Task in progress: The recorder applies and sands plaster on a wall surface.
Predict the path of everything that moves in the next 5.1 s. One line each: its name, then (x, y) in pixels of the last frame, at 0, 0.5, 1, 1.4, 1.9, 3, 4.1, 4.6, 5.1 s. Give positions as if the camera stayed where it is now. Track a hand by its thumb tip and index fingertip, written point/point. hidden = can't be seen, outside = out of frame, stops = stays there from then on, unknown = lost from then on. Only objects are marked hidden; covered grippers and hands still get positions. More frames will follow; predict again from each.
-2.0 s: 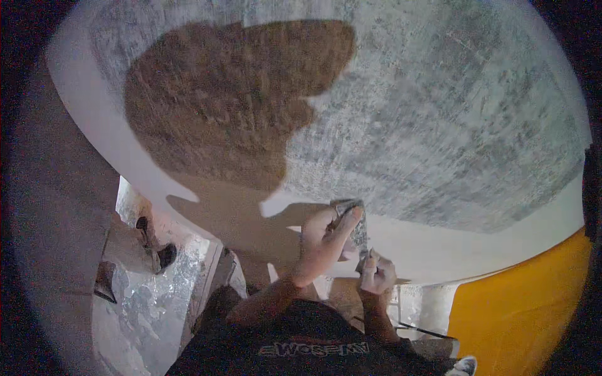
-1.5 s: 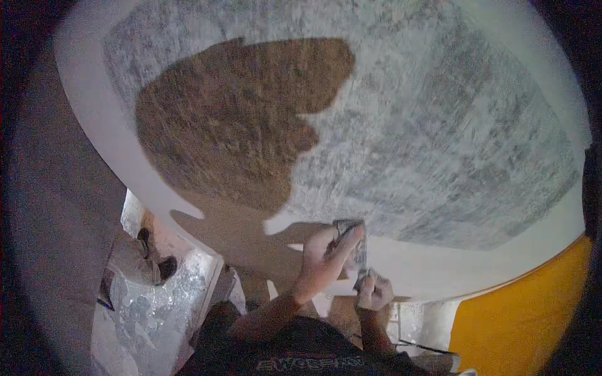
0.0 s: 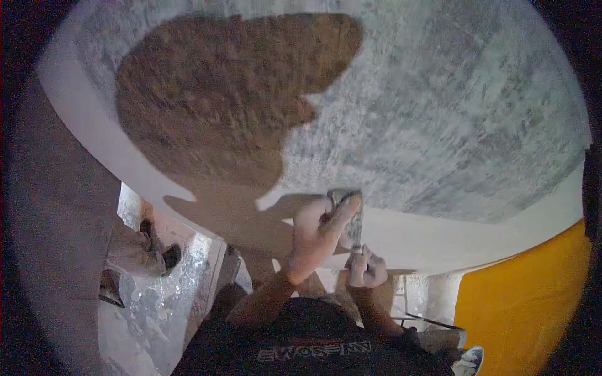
metal putty knife: (353, 233) (342, 242) (350, 240) (355, 238) (354, 235) (355, 224) (362, 238) (351, 246) (355, 239)
left hand: (354, 206)/(350, 217) (349, 214)/(330, 232) (352, 216)/(337, 233) (353, 216)/(341, 232) (351, 214)/(334, 231) (351, 205)/(333, 224) (346, 238)/(338, 235) (332, 267)/(334, 257) (330, 263)/(334, 250)
right hand: (362, 259)/(362, 250) (346, 262)/(349, 251) (357, 252)/(347, 254) (352, 246)/(343, 257) (351, 244)/(345, 261) (350, 228)/(345, 243) (364, 241)/(362, 240) (357, 234)/(354, 229) (371, 224)/(373, 221)

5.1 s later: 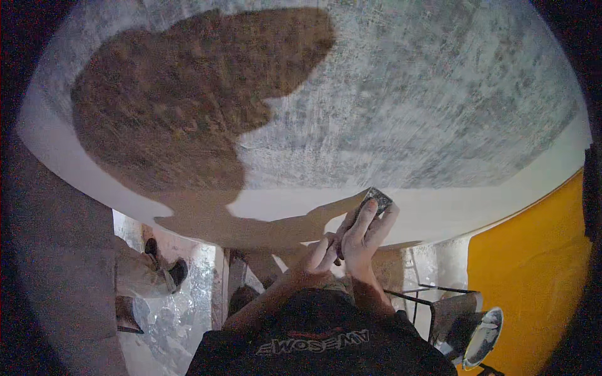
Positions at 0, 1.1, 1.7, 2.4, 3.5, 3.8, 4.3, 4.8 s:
metal putty knife: (358, 221) (365, 213) (373, 214) (369, 209) (360, 209) (358, 214) (356, 218) (357, 221)
left hand: (336, 250)/(339, 236) (336, 243)/(345, 235) (351, 259)/(351, 250) (350, 247)/(352, 231) (345, 247)/(342, 241) (341, 249)/(338, 245) (338, 258)/(334, 255) (341, 253)/(347, 242)
right hand: (373, 204)/(374, 199) (372, 189)/(375, 189) (378, 188)/(380, 187) (376, 188)/(376, 184) (363, 184)/(365, 183) (356, 191)/(358, 191) (357, 189)/(360, 189) (358, 197)/(362, 194)

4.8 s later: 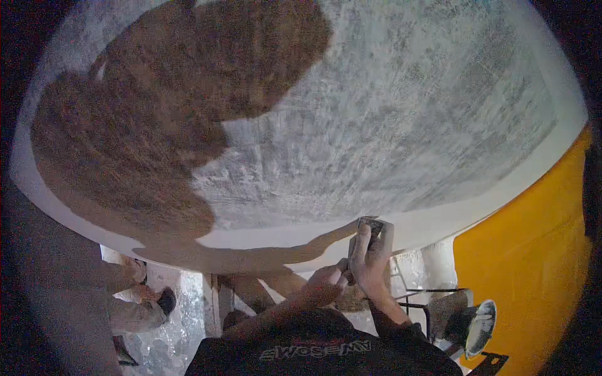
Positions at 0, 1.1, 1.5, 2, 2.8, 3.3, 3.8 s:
left hand: (344, 276)/(348, 265) (345, 276)/(345, 265) (348, 276)/(350, 259) (349, 302)/(350, 264) (354, 297)/(349, 260) (349, 301)/(347, 258) (355, 301)/(351, 257)
right hand: (364, 227)/(366, 223) (368, 229)/(371, 224) (368, 220)/(370, 214) (361, 230)/(364, 227) (373, 218)/(375, 213) (366, 226)/(369, 222) (364, 225)/(364, 227)

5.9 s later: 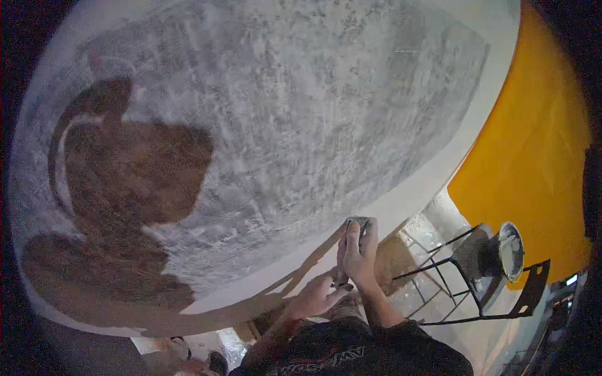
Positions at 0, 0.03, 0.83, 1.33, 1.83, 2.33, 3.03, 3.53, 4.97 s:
metal putty knife: (353, 248) (353, 247) (361, 247) (366, 236) (371, 236) (380, 228) (378, 234) (382, 229) (379, 233)
left hand: (347, 287)/(343, 265) (347, 287)/(344, 268) (341, 285)/(344, 276) (358, 276)/(357, 261) (372, 269)/(371, 248) (376, 267)/(379, 243) (388, 261)/(378, 230) (378, 271)/(374, 246) (378, 263)/(380, 240)
right hand: (352, 223)/(351, 226) (354, 222)/(352, 226) (359, 224)/(360, 223) (367, 212)/(366, 215) (366, 214)/(367, 213) (374, 204)/(375, 203) (368, 214)/(368, 215) (374, 203)/(374, 207) (368, 213)/(369, 215)

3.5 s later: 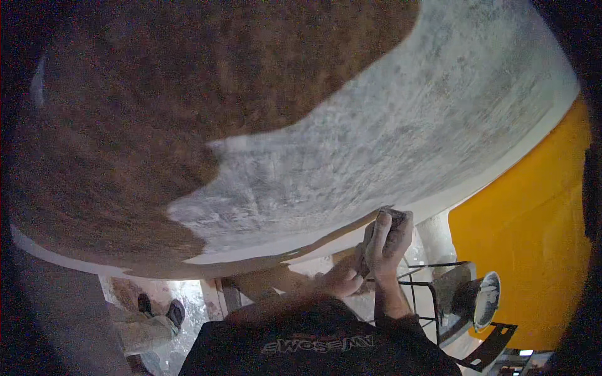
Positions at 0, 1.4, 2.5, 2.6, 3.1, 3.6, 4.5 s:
metal putty knife: (382, 240) (377, 244) (373, 247) (382, 235) (378, 237) (366, 267) (283, 292)
left hand: (361, 278)/(366, 252) (365, 273)/(375, 249) (360, 276)/(372, 259) (366, 279)/(369, 256) (362, 278)/(364, 260) (339, 301)/(338, 272) (253, 304)/(253, 291)
right hand: (386, 213)/(384, 217) (375, 221)/(376, 223) (376, 223)/(375, 224) (378, 220)/(376, 221) (383, 218)/(381, 223) (363, 242)/(361, 238) (279, 309)/(277, 299)

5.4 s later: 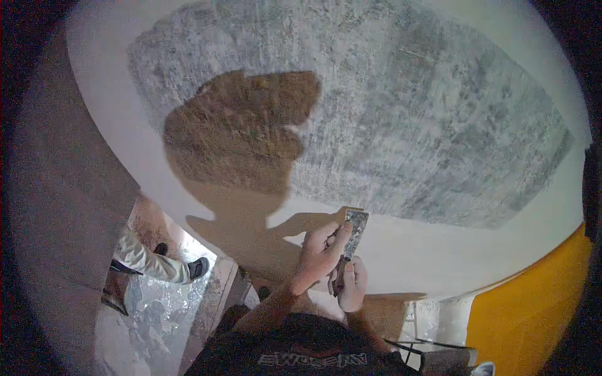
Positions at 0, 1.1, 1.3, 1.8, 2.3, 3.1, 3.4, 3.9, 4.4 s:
metal putty knife: (348, 249) (365, 246) (368, 242) (373, 234) (367, 242) (368, 238) (350, 240) (365, 248) (341, 245)
left hand: (348, 228)/(337, 242) (364, 225)/(355, 242) (366, 224)/(354, 239) (366, 219)/(356, 238) (364, 221)/(359, 238) (364, 218)/(359, 237) (345, 226)/(338, 243) (361, 229)/(351, 247) (341, 223)/(333, 243)
right hand: (349, 263)/(338, 263) (364, 259)/(357, 258) (366, 258)/(357, 256) (370, 255)/(359, 255) (367, 256)/(355, 256) (367, 254)/(356, 258) (352, 254)/(345, 260) (364, 262)/(352, 267) (345, 259)/(334, 265)

